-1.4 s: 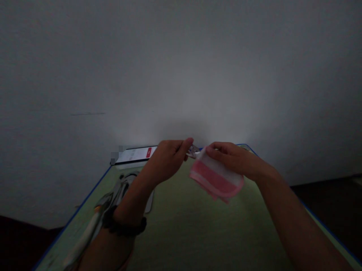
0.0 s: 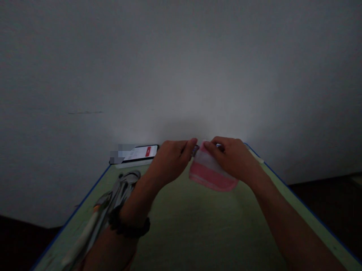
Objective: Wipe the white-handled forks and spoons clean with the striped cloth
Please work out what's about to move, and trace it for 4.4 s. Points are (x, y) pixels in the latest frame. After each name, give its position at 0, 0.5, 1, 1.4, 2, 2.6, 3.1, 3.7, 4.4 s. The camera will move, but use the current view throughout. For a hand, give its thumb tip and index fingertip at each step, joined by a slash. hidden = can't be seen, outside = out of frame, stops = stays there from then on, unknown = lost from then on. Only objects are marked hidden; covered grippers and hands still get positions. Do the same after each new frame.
white-handled fork: (196, 151) (195, 147) (192, 153) (191, 157) (193, 177) (196, 181) (193, 177) (197, 181) (193, 174)
pink and white striped cloth: (211, 170) (207, 172) (202, 178) (203, 179) (217, 205) (217, 199) (218, 197) (211, 207) (213, 197)
left hand: (198, 142)/(192, 160) (197, 141)/(188, 161) (196, 150)/(189, 161) (189, 147)/(184, 157) (201, 178)/(204, 191) (193, 172)/(192, 187) (189, 167)/(187, 180) (195, 172)/(193, 186) (191, 167)/(190, 179)
right hand: (206, 144)/(210, 154) (199, 164)/(206, 163) (195, 160)/(192, 169) (195, 173)/(196, 176) (203, 190)/(205, 197) (204, 184)/(211, 193) (208, 181)/(210, 189) (199, 189)/(209, 195) (203, 180)/(206, 188)

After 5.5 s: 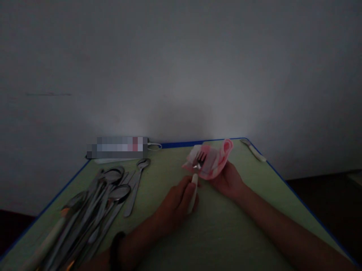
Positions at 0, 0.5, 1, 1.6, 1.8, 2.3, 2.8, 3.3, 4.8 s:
white-handled fork: (195, 179) (201, 178) (198, 175) (198, 186) (195, 186) (202, 188) (201, 190) (202, 191) (202, 194)
pink and white striped cloth: (209, 160) (208, 164) (207, 168) (199, 164) (198, 166) (203, 161) (199, 164) (201, 165) (200, 168)
left hand: (195, 184)/(199, 191) (196, 183)/(200, 190) (199, 186)/(202, 182) (201, 191)/(206, 191) (197, 191)/(203, 194) (204, 197)/(206, 198) (204, 198)/(204, 202) (207, 201)/(204, 203) (207, 205)/(200, 209)

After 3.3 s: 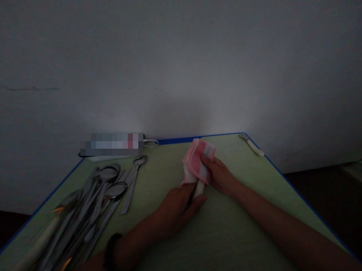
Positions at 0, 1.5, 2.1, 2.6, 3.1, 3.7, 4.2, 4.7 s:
white-handled fork: (200, 187) (200, 190) (201, 188) (200, 193) (202, 175) (203, 170) (205, 187) (205, 183)
pink and white striped cloth: (199, 161) (198, 164) (198, 162) (198, 167) (210, 161) stops
left hand: (204, 197)/(202, 199) (205, 201)/(198, 204) (206, 201)/(197, 208) (205, 203)/(196, 207) (198, 187)/(203, 195) (198, 189)/(205, 182) (209, 236)/(209, 212) (212, 233)/(209, 203)
right hand: (203, 156)/(197, 160) (204, 160)/(201, 160) (206, 154)/(200, 157) (203, 162)/(201, 161) (215, 149)/(202, 157) (222, 147)/(202, 155) (218, 146)/(201, 153) (215, 150)/(200, 154)

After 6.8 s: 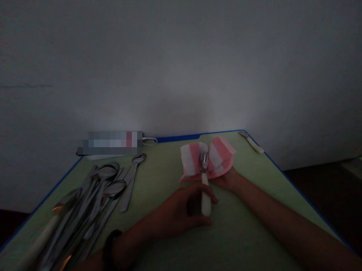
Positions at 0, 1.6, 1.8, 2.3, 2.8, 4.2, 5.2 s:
left hand: (212, 226)/(214, 202) (209, 214)/(212, 200) (209, 215)/(212, 202) (208, 212)/(211, 201) (209, 212)/(211, 202) (210, 214)/(211, 198) (212, 216)/(212, 201)

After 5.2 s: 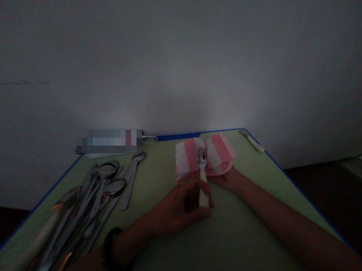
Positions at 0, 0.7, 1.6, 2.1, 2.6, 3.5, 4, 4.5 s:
white-handled fork: (203, 176) (203, 181) (204, 178) (204, 182) (204, 179) (204, 177) (201, 170) (195, 187)
pink and white striped cloth: (205, 157) (205, 155) (205, 156) (206, 155) (204, 156) (207, 152) (209, 150) (200, 154)
left hand: (211, 214)/(211, 199) (212, 227)/(212, 205) (210, 217)/(212, 202) (212, 226)/(213, 205) (212, 219)/(212, 203) (209, 215)/(211, 201) (201, 189)/(205, 190) (199, 190)/(203, 191)
right hand: (207, 152)/(200, 153) (208, 149)/(203, 150) (207, 150)/(201, 151) (208, 149)/(204, 150) (207, 152)/(201, 153) (212, 146)/(205, 146) (214, 145)/(209, 142) unknown

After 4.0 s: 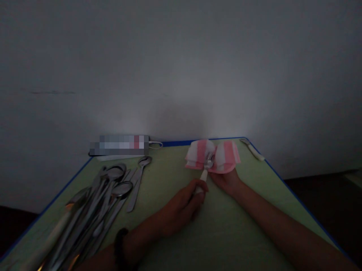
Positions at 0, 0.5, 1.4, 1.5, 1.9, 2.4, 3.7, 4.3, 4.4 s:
white-handled fork: (204, 175) (198, 191) (186, 193) (188, 191) (184, 192) (187, 187) (189, 184) (187, 185) (186, 188)
pink and white striped cloth: (212, 157) (203, 160) (187, 167) (187, 168) (186, 169) hidden (188, 163) stops
left hand: (204, 193)/(208, 195) (202, 195)/(206, 196) (192, 200)/(192, 212) (193, 204)/(194, 213) (189, 199)/(192, 207) (192, 203)/(195, 210) (184, 198)/(189, 214) (185, 196)/(190, 205) (186, 197)/(190, 202)

